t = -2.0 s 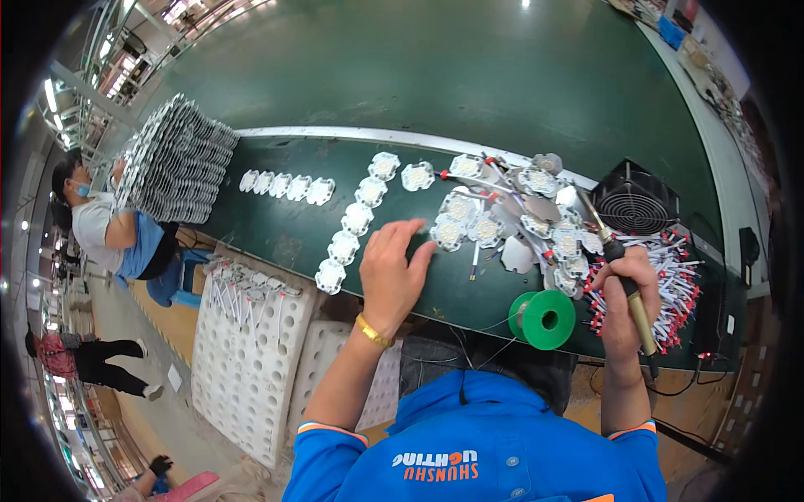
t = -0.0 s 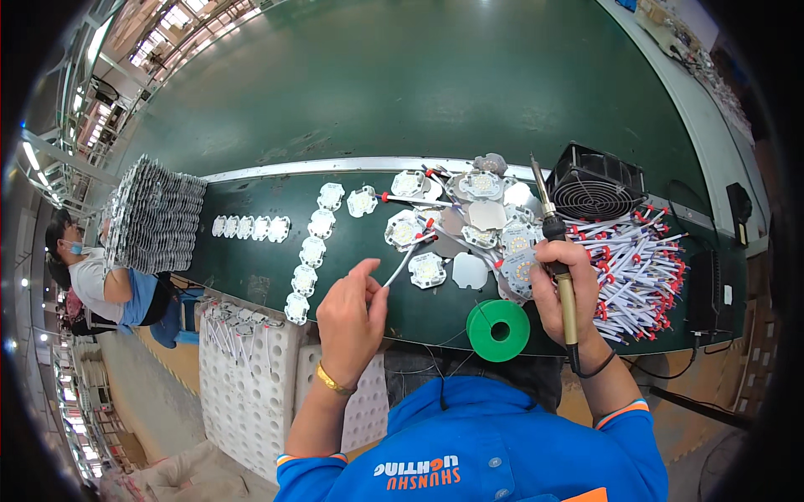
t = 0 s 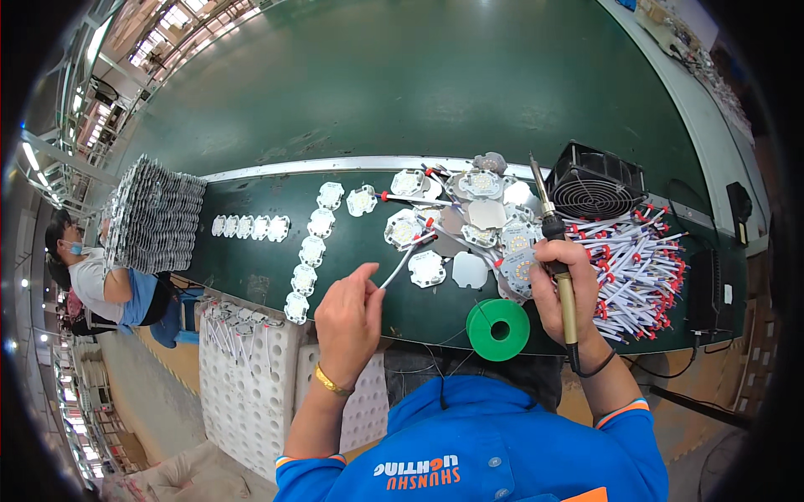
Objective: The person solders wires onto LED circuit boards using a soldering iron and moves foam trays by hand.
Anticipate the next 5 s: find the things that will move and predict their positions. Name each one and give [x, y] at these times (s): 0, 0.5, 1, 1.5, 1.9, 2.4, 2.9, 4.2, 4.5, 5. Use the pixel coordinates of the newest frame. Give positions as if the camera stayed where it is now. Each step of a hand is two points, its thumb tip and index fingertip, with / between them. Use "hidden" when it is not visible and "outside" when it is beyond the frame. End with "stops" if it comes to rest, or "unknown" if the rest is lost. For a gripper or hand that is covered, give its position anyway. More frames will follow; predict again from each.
soldering iron: [558, 251] [551, 249] [535, 239] [529, 243] [526, 246] [510, 252] [502, 251] [558, 360] [555, 360] [551, 361]
round LED circuit board: [519, 270] [513, 270] [490, 261] [487, 268] [486, 269] [477, 280] [471, 284] [475, 276] stops
white wire with red end: [398, 267] [367, 261] [454, 287] [460, 287] [458, 285] [438, 302] [434, 304] [437, 315] stops
left hand: [377, 292]/[373, 272] [375, 270]/[366, 259] [456, 289]/[460, 279] [467, 291]/[468, 280] [469, 290]/[470, 283] [462, 298]/[461, 282] [460, 303]/[460, 292] [465, 304]/[465, 296] stops
right hand: [535, 267]/[543, 252] [529, 267]/[537, 254] [510, 260]/[519, 243] [504, 266]/[513, 252] [501, 271]/[507, 259] [494, 274]/[493, 258] [488, 277]/[485, 260] [557, 371]/[555, 380] [554, 376]/[548, 378] [550, 374]/[541, 377]

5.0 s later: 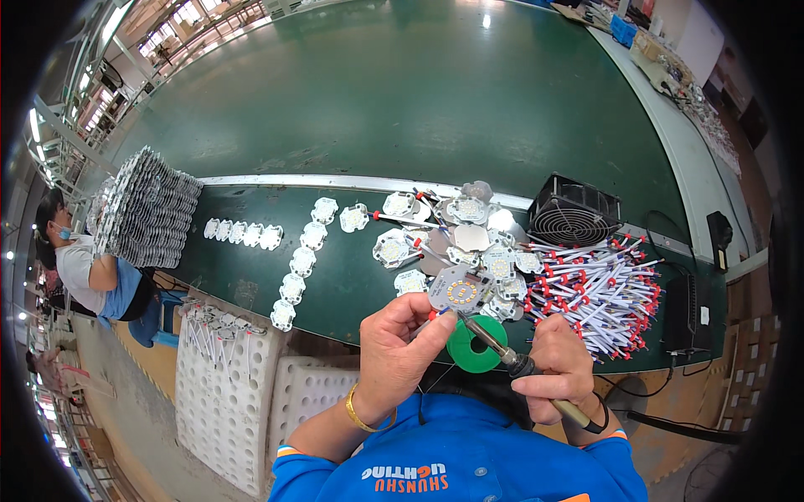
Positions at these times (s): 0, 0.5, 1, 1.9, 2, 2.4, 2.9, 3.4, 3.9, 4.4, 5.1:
soldering iron: [528, 370] [542, 344] [493, 266] [505, 282] [508, 288] [516, 306] [542, 315] [474, 324] [499, 322] [514, 304] [555, 348]
round LED circuit board: [456, 291] [453, 282] [463, 289] [471, 295] [475, 297] [482, 315] [469, 305] [393, 289] [416, 285] [464, 294] [471, 298]
white wire with red end: [421, 326] [423, 310] [415, 309] [437, 308] [440, 311] [434, 315] [426, 321] [422, 319] stops
left hand: [448, 316]/[448, 312] [446, 307]/[446, 305] [445, 299]/[438, 281] [449, 302]/[455, 287] [451, 303]/[457, 290] [457, 318]/[464, 309] [441, 311]/[443, 304] [374, 290]/[376, 280] [393, 287]/[396, 279] [436, 293]/[437, 287] [442, 298]/[443, 293]
right hand: [527, 383]/[519, 384] [534, 357]/[532, 355] [476, 285]/[479, 270] [475, 298]/[492, 292] [477, 302]/[495, 296] [480, 321]/[505, 318] [502, 348]/[528, 324] [450, 339]/[465, 331] [462, 334]/[494, 321] [474, 325]/[501, 315] [547, 382]/[551, 353]

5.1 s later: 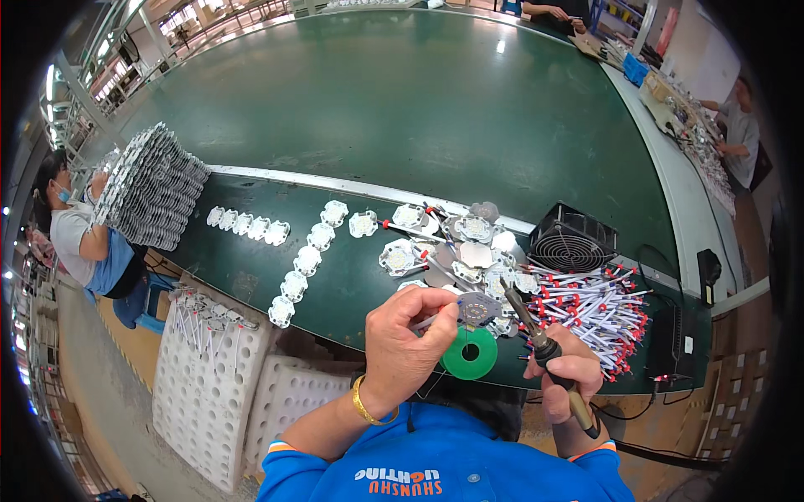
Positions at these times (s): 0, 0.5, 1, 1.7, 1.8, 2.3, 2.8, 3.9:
soldering iron: [553, 359] [536, 364] [531, 366] [524, 360] [520, 359] [524, 309] [502, 297] [495, 294]
round LED circuit board: [476, 309] [479, 311] [475, 312] [472, 310] [471, 309] [471, 311] [473, 314] [454, 314]
left hand: [449, 307]/[450, 302] [452, 310]/[452, 306] [449, 310]/[449, 306] [445, 307]/[447, 304] [445, 304]/[448, 302] [450, 303]/[454, 303] [449, 323]/[447, 304] [432, 324]/[439, 310]
right hand: [544, 390]/[550, 363] [527, 377]/[526, 375] [522, 379]/[518, 378] [521, 372]/[512, 369] [519, 371]/[509, 367] [506, 330]/[512, 310] [486, 307]/[491, 295] [474, 308]/[480, 289]

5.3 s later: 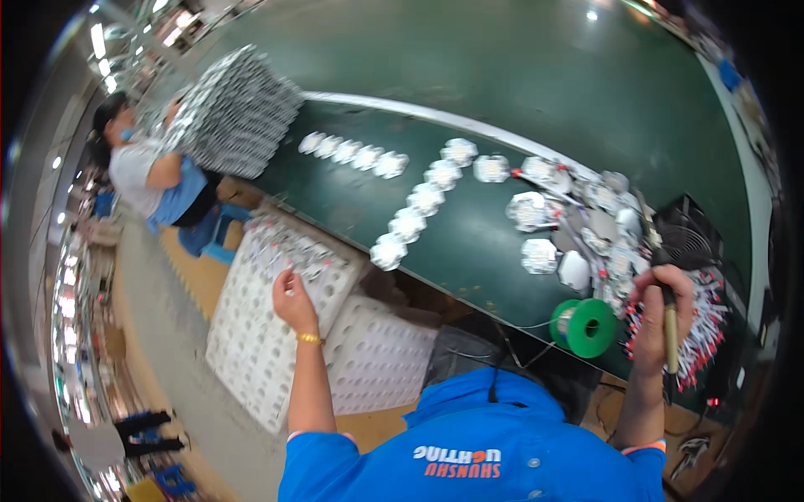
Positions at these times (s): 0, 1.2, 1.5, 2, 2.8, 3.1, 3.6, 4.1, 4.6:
soldering iron: [668, 307] [621, 271] [651, 267] [651, 274] [643, 264] [644, 266] [631, 274] [631, 265] [624, 264]
round LED circuit board: [539, 256] [585, 274] [619, 265] [617, 274] [602, 264] [604, 265] [596, 277] [592, 273] [586, 281]
white wire with red end: [578, 241] [578, 241] [578, 241] [572, 239] [571, 277] [570, 280] [566, 280] [549, 278] [547, 285]
left hand: [299, 275]/[294, 270] [587, 294]/[604, 251] [541, 238]/[546, 218] [547, 208]/[544, 198] [573, 284]/[581, 273] [572, 286]/[581, 279] [571, 283]/[579, 280] [570, 282]/[571, 262] [568, 292]/[567, 276]
right hand: [650, 290]/[656, 272] [599, 285]/[615, 265] [625, 274]/[643, 259] [625, 279]/[646, 265] [618, 268]/[635, 253] [618, 267]/[636, 256] [608, 282]/[626, 272] [609, 279]/[625, 258] [601, 284]/[615, 262]

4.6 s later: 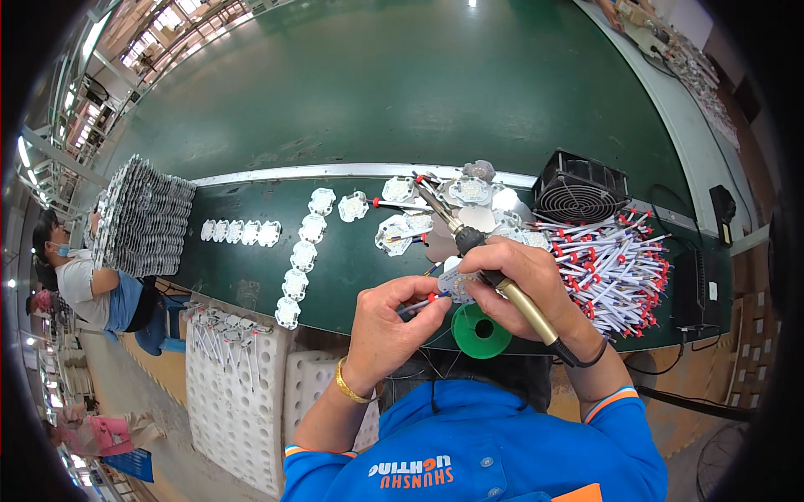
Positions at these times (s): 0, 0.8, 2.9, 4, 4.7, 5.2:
soldering iron: [486, 260] [481, 258] [533, 349] [555, 311] [499, 253] [509, 270]
round LED circuit board: [457, 287] [453, 282] [454, 264] [456, 261] [459, 271] [472, 277]
white wire with red end: [417, 305] [418, 306] [427, 295] [430, 289] [414, 310] hidden
left hand: [445, 302]/[441, 287] [446, 305]/[445, 293] [445, 292]/[444, 285] [447, 284]/[450, 282] [446, 288]/[439, 282] [452, 283]/[459, 264]
right hand: [472, 285]/[467, 265] [472, 282]/[464, 262] [525, 357]/[520, 363] [545, 316]/[542, 309] [472, 266]/[482, 254] [479, 281]/[497, 273]

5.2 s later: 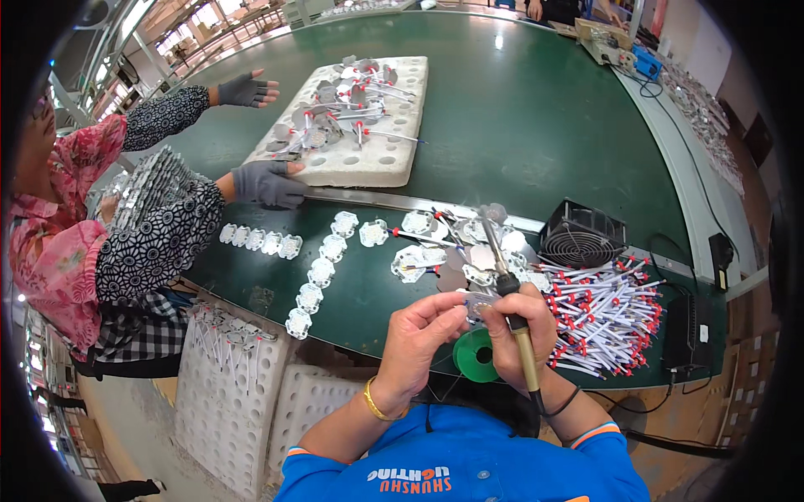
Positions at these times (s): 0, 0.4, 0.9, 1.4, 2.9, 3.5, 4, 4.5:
soldering iron: [513, 301] [518, 301] [517, 302] [528, 319] [508, 298] [532, 308] [550, 371] [540, 373]
round LED circuit board: [479, 306] [484, 303] [483, 303] [468, 313] [473, 322] [471, 322] [474, 328] [478, 330]
left hand: [460, 310]/[467, 294] [462, 310]/[474, 299] [462, 307]/[469, 298] [446, 316]/[448, 306] [457, 321]/[463, 315] [453, 321]/[455, 314] [459, 329]/[458, 320] [459, 329]/[460, 321]
right hand: [484, 310]/[502, 303] [487, 308]/[507, 305] [484, 312]/[506, 305] [490, 342]/[517, 323] [483, 313]/[499, 303] [499, 329]/[517, 310] [547, 382]/[544, 378] [536, 380]/[527, 384]

